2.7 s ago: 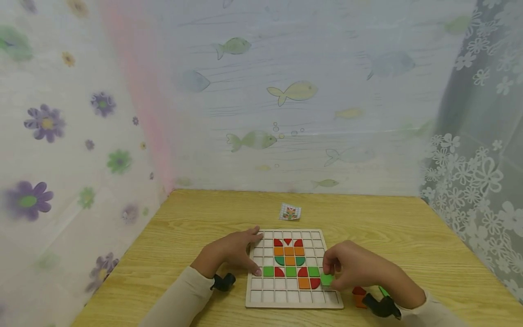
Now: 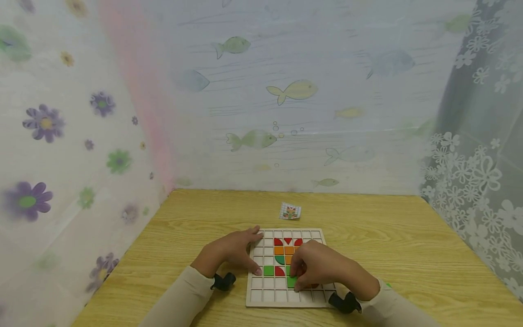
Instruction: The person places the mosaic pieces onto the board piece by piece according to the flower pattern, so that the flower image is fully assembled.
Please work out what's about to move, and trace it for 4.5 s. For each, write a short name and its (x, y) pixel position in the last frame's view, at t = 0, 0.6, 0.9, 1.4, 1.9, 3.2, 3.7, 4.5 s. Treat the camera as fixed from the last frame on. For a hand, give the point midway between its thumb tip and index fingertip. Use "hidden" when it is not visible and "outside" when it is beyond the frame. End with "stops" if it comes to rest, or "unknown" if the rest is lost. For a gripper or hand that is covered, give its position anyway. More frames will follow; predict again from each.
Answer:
orange square tile: (361, 301) (361, 301) (361, 301) (361, 301) (361, 301) (359, 296) (353, 289) (325, 279)
red quarter-circle tile: (359, 290) (359, 290) (359, 290) (359, 290) (357, 289) (353, 280) hidden hidden
right hand: (290, 283) (305, 278) (315, 276) (332, 279) (351, 291) (359, 297) (352, 289) (323, 280)

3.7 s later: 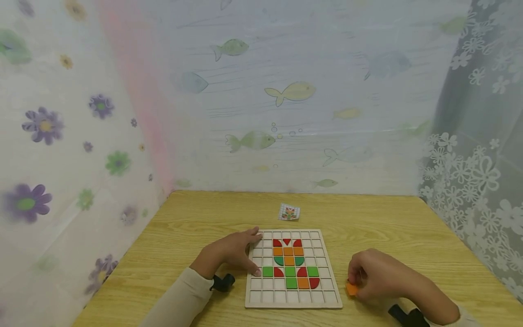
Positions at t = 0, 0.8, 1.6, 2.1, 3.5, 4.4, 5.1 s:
orange square tile: (352, 290) (324, 279) (297, 281) (287, 282) (279, 284) stops
right hand: (351, 289) (322, 281) (297, 281) (286, 283) (277, 286) (284, 283) (318, 273)

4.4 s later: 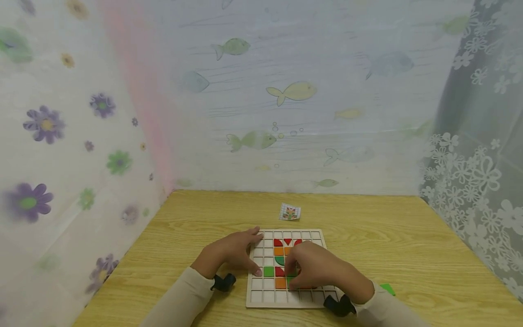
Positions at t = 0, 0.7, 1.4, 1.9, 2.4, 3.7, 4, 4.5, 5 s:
red quarter-circle tile: hidden (356, 283) (352, 279) (357, 280) (362, 280) (331, 269) (324, 270) (313, 271) (301, 271)
right hand: (285, 283) (319, 273) (346, 280) (353, 283) (359, 282) (329, 268) (321, 268) (308, 268) (298, 268)

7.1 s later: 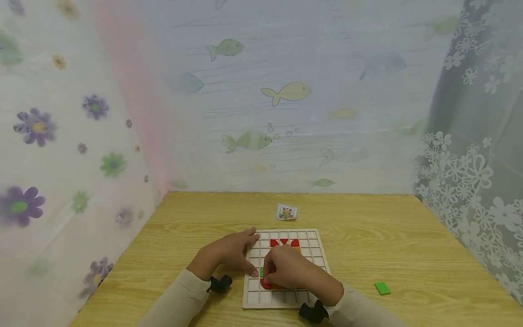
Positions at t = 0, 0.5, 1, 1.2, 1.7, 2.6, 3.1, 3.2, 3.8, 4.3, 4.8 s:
green square tile: (382, 288) (382, 288) (382, 288) (382, 288) (382, 288) (382, 288) (382, 288) (382, 288) (377, 282) (370, 275) (351, 271)
right hand: (263, 281) (265, 278) (274, 276) (282, 274) (304, 272) (356, 271) (379, 280) (381, 283) (378, 282) (369, 276) (349, 271)

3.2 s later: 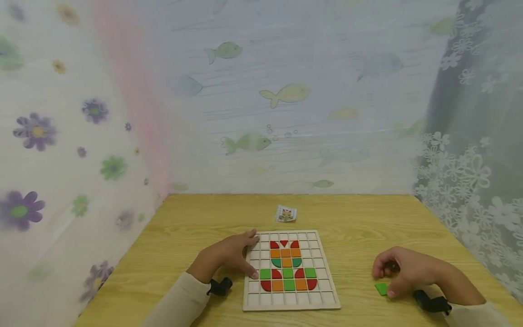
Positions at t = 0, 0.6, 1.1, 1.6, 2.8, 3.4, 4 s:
green square tile: (382, 289) (377, 282) (370, 276) (350, 271) (306, 287) (294, 296) (292, 297)
right hand: (381, 283) (378, 282) (369, 276) (349, 272) (305, 288) (292, 297) (289, 299)

